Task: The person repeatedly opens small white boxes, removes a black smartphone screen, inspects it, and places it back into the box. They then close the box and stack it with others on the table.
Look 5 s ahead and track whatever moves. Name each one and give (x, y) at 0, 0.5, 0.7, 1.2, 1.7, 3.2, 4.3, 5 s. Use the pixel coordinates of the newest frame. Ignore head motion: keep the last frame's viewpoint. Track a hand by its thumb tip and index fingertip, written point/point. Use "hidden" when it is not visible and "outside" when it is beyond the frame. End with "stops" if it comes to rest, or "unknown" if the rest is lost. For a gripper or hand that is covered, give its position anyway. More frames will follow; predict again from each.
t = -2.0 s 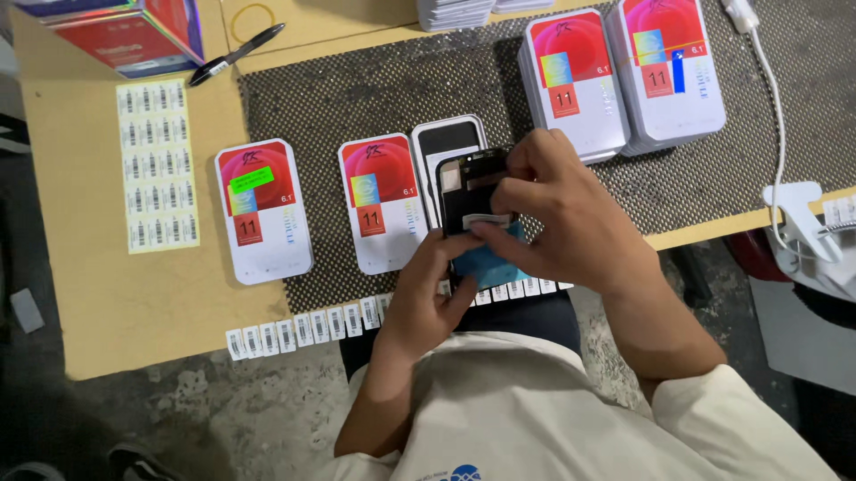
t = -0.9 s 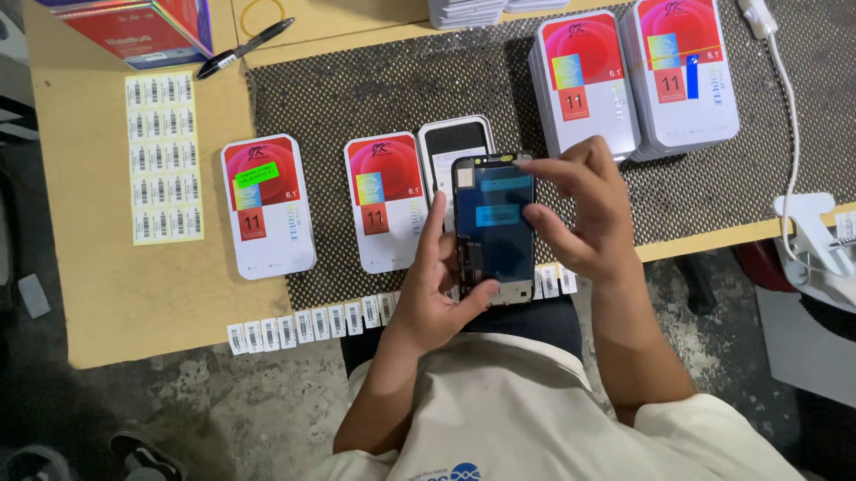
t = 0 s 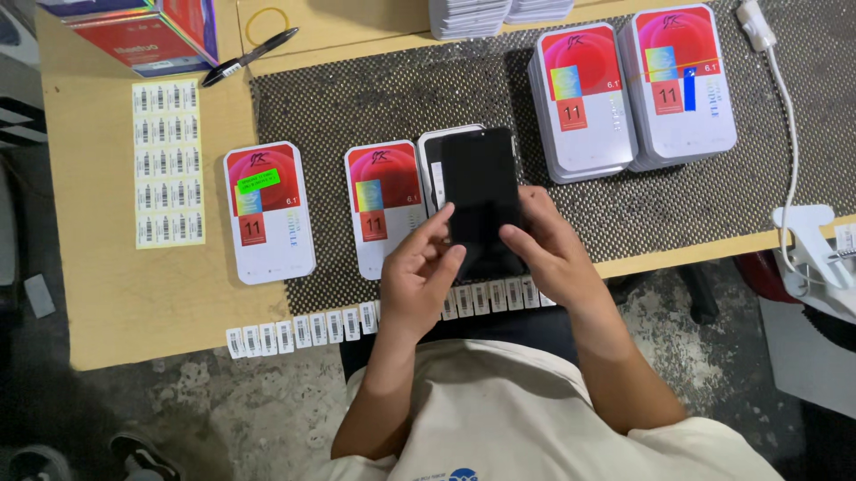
black phone screen with blue backing: (483, 203) (464, 189) (462, 189) (463, 189) hidden hidden hidden hidden
red and white box lid: (387, 208) (387, 208) (387, 208) (388, 204) (454, 202) (478, 185) (590, 86) (588, 87)
white box tray with black foam: (441, 180) (441, 180) (441, 180) (441, 180) (441, 180) (462, 197) hidden hidden
red and white box lid with green sticker: (269, 212) (269, 212) (269, 212) (269, 212) (269, 212) (269, 212) (380, 189) (461, 184)
white box tray with black foam: hidden hidden hidden hidden hidden hidden (379, 193) (461, 188)
left hand: (456, 252)/(443, 210) (452, 224)/(443, 187) (459, 229)/(440, 195) (402, 245)/(362, 199) (428, 228)/(410, 187) (458, 276)/(461, 207) (419, 240)/(362, 191) (493, 260)/(445, 192)
right hand: (503, 226)/(492, 190) (486, 250)/(482, 210) (481, 252)/(476, 213) (483, 250)/(474, 207) (497, 259)/(478, 205) (460, 245)/(485, 166) (549, 135)/(598, 72) (492, 253)/(503, 195)

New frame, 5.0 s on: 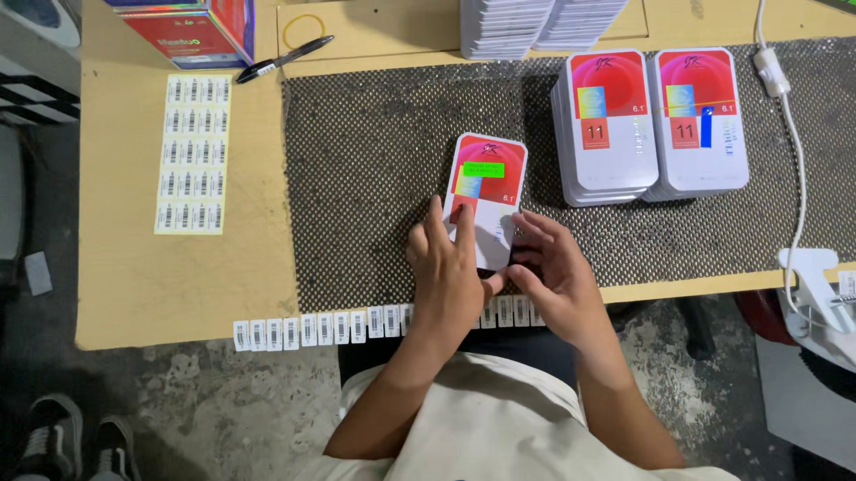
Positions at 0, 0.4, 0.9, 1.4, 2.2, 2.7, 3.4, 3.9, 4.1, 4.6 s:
red and white box lid with green sticker: (481, 200) (483, 198) (483, 198) (484, 200) (490, 202) (491, 203) (445, 211) (416, 215) stops
left hand: (505, 277)/(465, 207) (510, 269)/(465, 204) (513, 266)/(465, 205) (512, 265)/(464, 205) (520, 281)/(475, 222) (519, 285)/(476, 221) (410, 248)/(416, 213) (393, 244)/(387, 210) (393, 245)/(384, 216) (506, 281)/(491, 231)
right hand: (506, 271)/(522, 214) (514, 263)/(530, 209) (509, 269)/(529, 208) (509, 264)/(527, 201) (446, 162)/(461, 144) (444, 160)/(459, 144) (501, 168)/(494, 120) (511, 239)/(520, 195) (511, 235)/(516, 197) (518, 173)/(515, 150)

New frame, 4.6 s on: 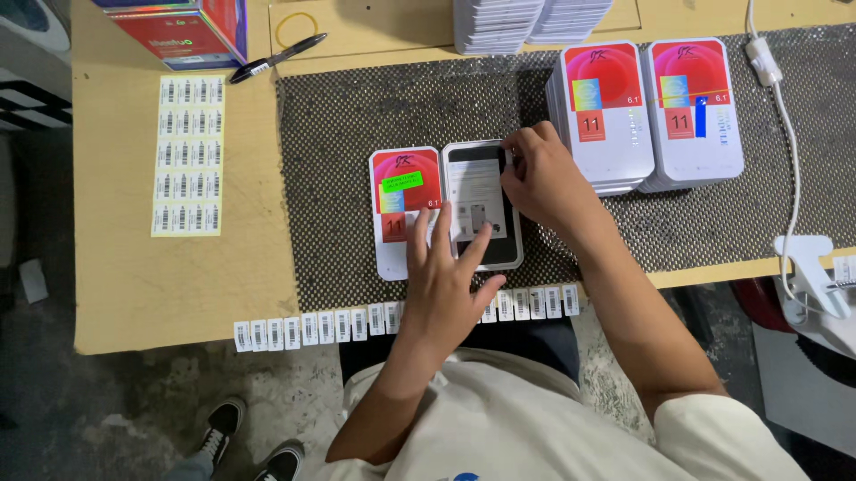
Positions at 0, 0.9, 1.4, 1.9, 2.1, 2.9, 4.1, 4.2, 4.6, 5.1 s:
black phone screen with blue backing: (481, 206) (503, 201) (590, 206) (570, 228) (555, 224) (496, 234) (471, 191) stops
left hand: (502, 276)/(486, 227) (485, 277)/(474, 231) (503, 285)/(484, 235) (482, 266)/(486, 241) (484, 271)/(491, 226) (500, 312)/(498, 293) (457, 267)/(459, 266) (469, 280)/(453, 255) (464, 268)/(453, 277) (488, 272)/(478, 245)
right hand: (511, 168)/(507, 145) (533, 151)/(534, 135) (653, 161)/(657, 142) (618, 178)/(619, 162) (597, 168)/(596, 146) (508, 160)/(508, 148) (373, 371)/(384, 371) (375, 376)/(386, 380) (481, 431)/(469, 422) (655, 267)/(650, 266)

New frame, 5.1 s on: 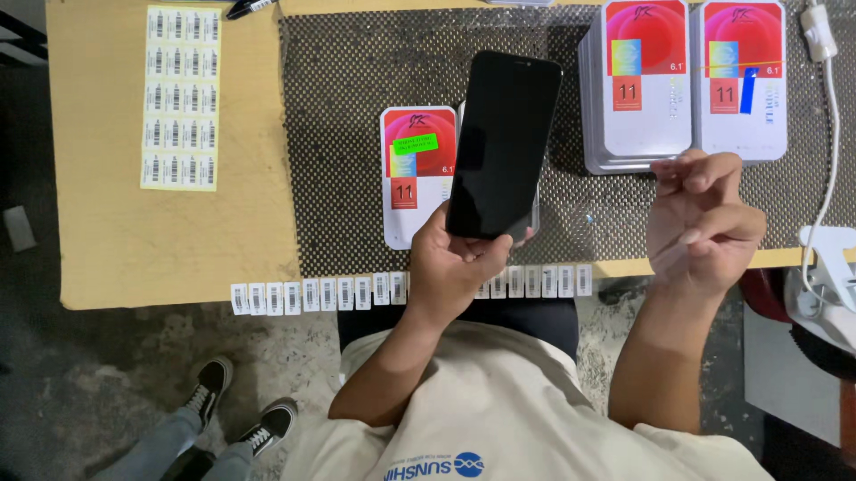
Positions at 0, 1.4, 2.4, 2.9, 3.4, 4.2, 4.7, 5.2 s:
black phone screen with blue backing: (504, 147) (536, 175) (528, 167) (529, 175) (531, 169) (547, 179) (542, 174) (559, 164)
left hand: (509, 239)/(500, 211) (515, 261)/(508, 241) (513, 249)/(505, 229) (519, 263)/(514, 232) (508, 263)/(502, 233) (521, 263)/(518, 245) (517, 261)/(516, 246) (498, 242)/(504, 235)
right hand: (694, 244)/(686, 242) (584, 95)/(595, 93) (557, 251)/(530, 230) (599, 160)/(578, 126) (523, 257)/(515, 209) (538, 217)/(535, 224) (586, 211)/(537, 213) (533, 231)/(527, 213)

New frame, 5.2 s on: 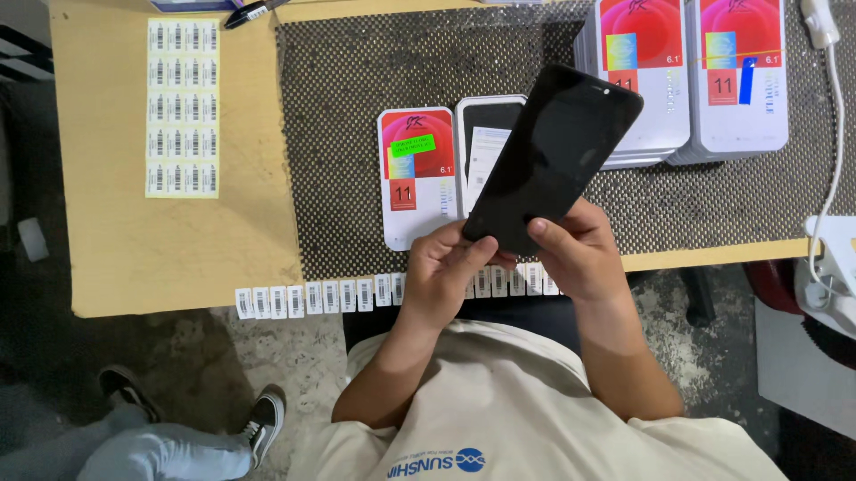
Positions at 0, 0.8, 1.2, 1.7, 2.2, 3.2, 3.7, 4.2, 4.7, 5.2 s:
black phone screen with blue backing: (552, 162) (557, 163) (563, 168) (555, 171) (556, 169) (538, 178) (547, 190) (492, 168) (530, 200) (553, 202)
left hand: (494, 241)/(500, 234) (491, 246)/(508, 232) (478, 234)/(504, 211) (490, 229)/(502, 194) (465, 223)/(492, 185) (490, 229)/(480, 176) (484, 225)/(493, 200) (514, 242)/(492, 162) (496, 228)/(508, 178) (510, 240)/(521, 178)
right hand: (530, 230)/(522, 211) (542, 231)/(535, 211) (549, 233)/(545, 215) (543, 236)/(539, 222) (554, 233)/(551, 218) (534, 235)/(533, 227) (541, 258)/(543, 250) (487, 248)/(507, 179) (531, 230)/(541, 162) (553, 239)/(568, 179)

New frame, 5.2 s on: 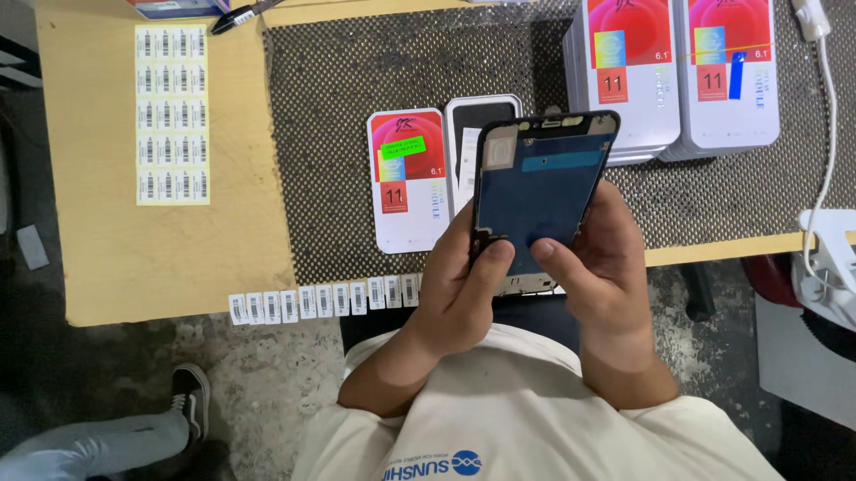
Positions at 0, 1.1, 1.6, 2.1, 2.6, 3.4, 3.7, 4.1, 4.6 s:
black phone screen with blue backing: (539, 200) (534, 164) (536, 161) (537, 167) (537, 179) (529, 182) (510, 187) (516, 194) (515, 195)
left hand: (496, 239)/(506, 177) (474, 209)/(446, 149) (479, 216)/(457, 152) (471, 218)/(459, 157) (496, 226)/(456, 163) (504, 244)/(468, 171) (502, 245)/(482, 184) (501, 249)/(488, 196) (500, 248)/(491, 198)
right hand: (541, 238)/(554, 177) (514, 216)/(547, 136) (505, 221)/(549, 133) (510, 208)/(548, 137) (528, 211)/(554, 152) (507, 210)/(543, 158) (521, 207)/(529, 157) (595, 157)/(580, 140) (602, 152)/(581, 141)

